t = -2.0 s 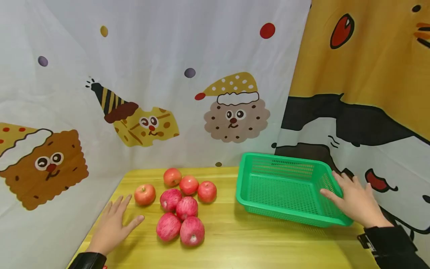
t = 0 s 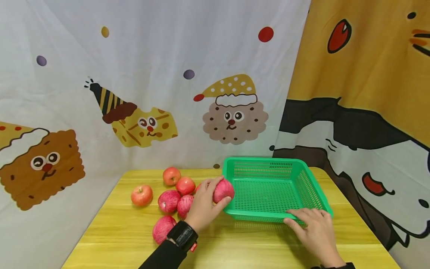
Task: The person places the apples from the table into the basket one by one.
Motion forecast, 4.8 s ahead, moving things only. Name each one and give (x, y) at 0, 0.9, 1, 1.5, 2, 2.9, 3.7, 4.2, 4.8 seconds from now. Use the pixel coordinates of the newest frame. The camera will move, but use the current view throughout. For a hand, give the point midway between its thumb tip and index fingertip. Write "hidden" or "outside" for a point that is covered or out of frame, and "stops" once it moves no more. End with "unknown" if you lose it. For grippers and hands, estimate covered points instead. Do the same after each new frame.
pink-red apple: (223, 192) (242, 203) (242, 203) (242, 203) (298, 206) stops
pink-red apple: (164, 229) (164, 229) (164, 229) (164, 229) (164, 229) (164, 227) (193, 198) (234, 183) (245, 187)
left hand: (228, 188) (247, 197) (247, 197) (245, 199) (199, 217) (173, 229) (198, 198) (240, 184) (249, 189)

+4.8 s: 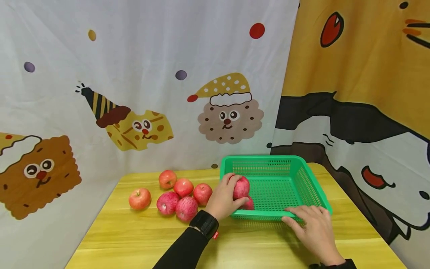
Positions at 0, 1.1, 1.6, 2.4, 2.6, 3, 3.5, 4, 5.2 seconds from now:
pink-red apple: (239, 188) (274, 197) stops
pink-red apple: (186, 209) (186, 209) (189, 214) (211, 197) (230, 194) (240, 195) (243, 203) (250, 198) (250, 198)
orange-red apple: (202, 194) (202, 194) (202, 194) (202, 194) (202, 194) (202, 194) (202, 194) (202, 194) (214, 204)
left hand: (246, 189) (234, 190) (200, 215) (219, 194) (237, 192) (251, 196) (250, 201) (232, 188) (220, 203)

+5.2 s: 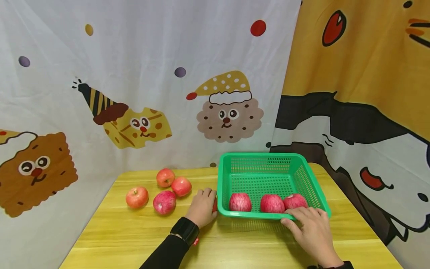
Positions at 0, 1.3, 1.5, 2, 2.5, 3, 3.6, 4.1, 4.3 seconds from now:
orange-red apple: (212, 203) (240, 196) (239, 197) (240, 197) (241, 201) stops
left hand: (218, 203) (250, 196) (249, 198) (248, 195) (247, 201) (246, 198) (215, 186) (220, 184) (221, 186)

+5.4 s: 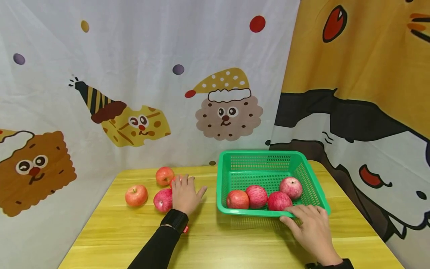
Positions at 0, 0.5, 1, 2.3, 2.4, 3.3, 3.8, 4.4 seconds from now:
orange-red apple: hidden (180, 184) (179, 185) (239, 182) (250, 184) stops
left hand: (200, 184) (192, 183) (187, 184) (241, 182) (241, 184) (241, 188) stops

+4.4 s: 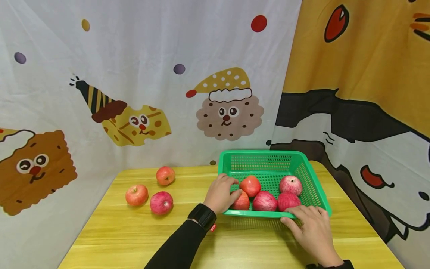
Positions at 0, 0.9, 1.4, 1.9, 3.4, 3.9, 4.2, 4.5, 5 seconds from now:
pink-red apple: (161, 203) (161, 203) (161, 203) (161, 203) (201, 182) (238, 181) stops
left hand: (242, 188) (241, 188) (229, 178) (193, 179) (209, 179) (245, 180) (245, 186) (246, 192) (245, 191)

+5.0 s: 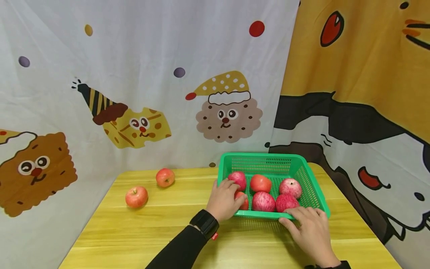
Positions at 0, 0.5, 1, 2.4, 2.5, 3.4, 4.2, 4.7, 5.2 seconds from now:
red-yellow apple: (136, 197) (136, 197) (138, 197) (142, 200) (142, 200) (248, 191) (253, 190) (251, 188) (250, 188)
left hand: (243, 192) (203, 180) (140, 196) (145, 199) (145, 199) (253, 189) (256, 192) stops

